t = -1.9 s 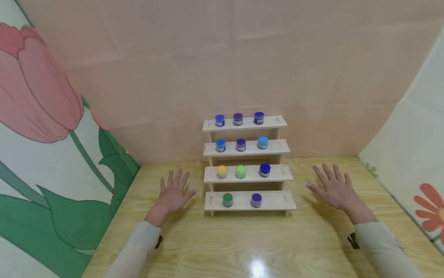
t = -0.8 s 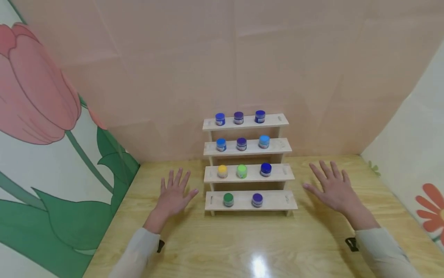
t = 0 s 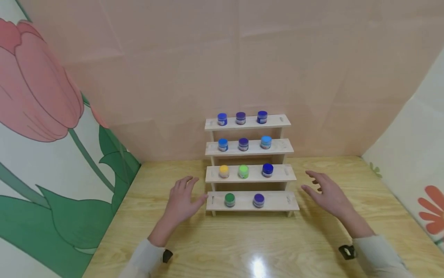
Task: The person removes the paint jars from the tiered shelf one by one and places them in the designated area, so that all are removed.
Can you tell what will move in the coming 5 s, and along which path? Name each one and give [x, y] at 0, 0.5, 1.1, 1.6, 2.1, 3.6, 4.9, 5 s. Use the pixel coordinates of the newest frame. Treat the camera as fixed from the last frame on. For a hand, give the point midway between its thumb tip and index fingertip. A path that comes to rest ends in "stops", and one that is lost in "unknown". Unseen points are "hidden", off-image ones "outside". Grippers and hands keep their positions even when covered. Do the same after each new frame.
dark green paint jar: [230, 200] [230, 200] [230, 200] [230, 200] [230, 199] [191, 191] [165, 183] [165, 184]
left hand: [211, 187] [221, 193] [231, 199] [236, 199] [239, 200] [202, 190] [176, 181] [175, 182]
right hand: [313, 179] [309, 185] [304, 190] [303, 192] stops

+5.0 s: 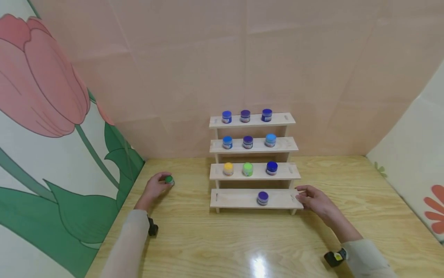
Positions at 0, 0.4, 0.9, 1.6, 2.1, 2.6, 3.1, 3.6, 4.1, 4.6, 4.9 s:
purple paint jar: [262, 198] [262, 198] [262, 198] [262, 198] [262, 198] [262, 198] [262, 198] [263, 197] [244, 196] [214, 190] [201, 187]
left hand: [179, 179] [178, 180] [183, 175] [219, 186] [246, 192] [265, 195] [272, 198] [274, 198] [255, 196] [225, 189] [212, 187]

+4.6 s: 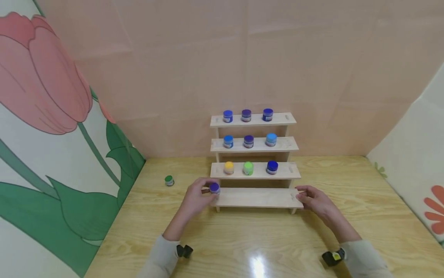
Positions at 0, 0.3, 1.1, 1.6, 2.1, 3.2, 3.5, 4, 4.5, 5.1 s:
purple paint jar: [214, 188] [202, 186] [193, 181] stops
left hand: [225, 188] [213, 186] [203, 180] [205, 180] [206, 175] [228, 167] [233, 167] [237, 167] [238, 167] [231, 166]

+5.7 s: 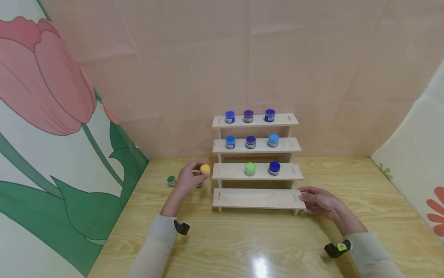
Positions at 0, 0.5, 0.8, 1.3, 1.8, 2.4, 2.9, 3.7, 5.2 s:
yellow paint jar: [205, 170] [193, 174] [188, 176] [186, 180] stops
left hand: [215, 169] [202, 172] [198, 175] [195, 180] [195, 182] [195, 177] [213, 166] [242, 164] [260, 168]

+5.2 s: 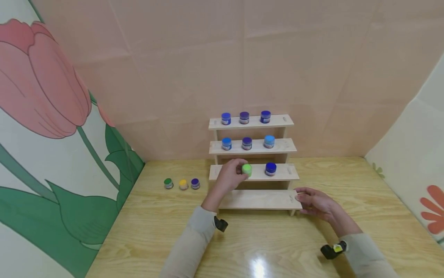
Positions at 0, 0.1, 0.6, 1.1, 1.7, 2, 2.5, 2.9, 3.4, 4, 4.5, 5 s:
light green paint jar: [247, 170] [247, 170] [235, 169] [210, 173] [196, 183] [194, 188] [194, 195] [194, 197] stops
left hand: [256, 169] [256, 169] [244, 169] [219, 173] [205, 182] [203, 187] [203, 194] [203, 197] [204, 187] [236, 174] [260, 170] [273, 168]

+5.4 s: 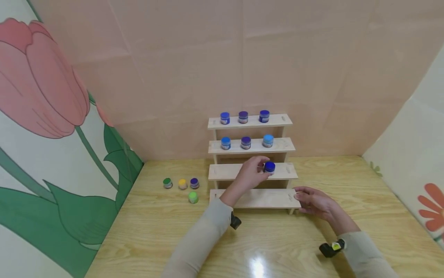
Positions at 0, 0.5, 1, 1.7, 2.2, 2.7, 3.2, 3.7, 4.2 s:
dark blue paint jar: [269, 168] [270, 168] [258, 169] [233, 172] [207, 174] [188, 183] [181, 190] [178, 194] [178, 196]
left hand: [279, 167] [280, 167] [268, 169] [243, 172] [218, 174] [198, 182] [191, 189] [187, 194] [187, 191]

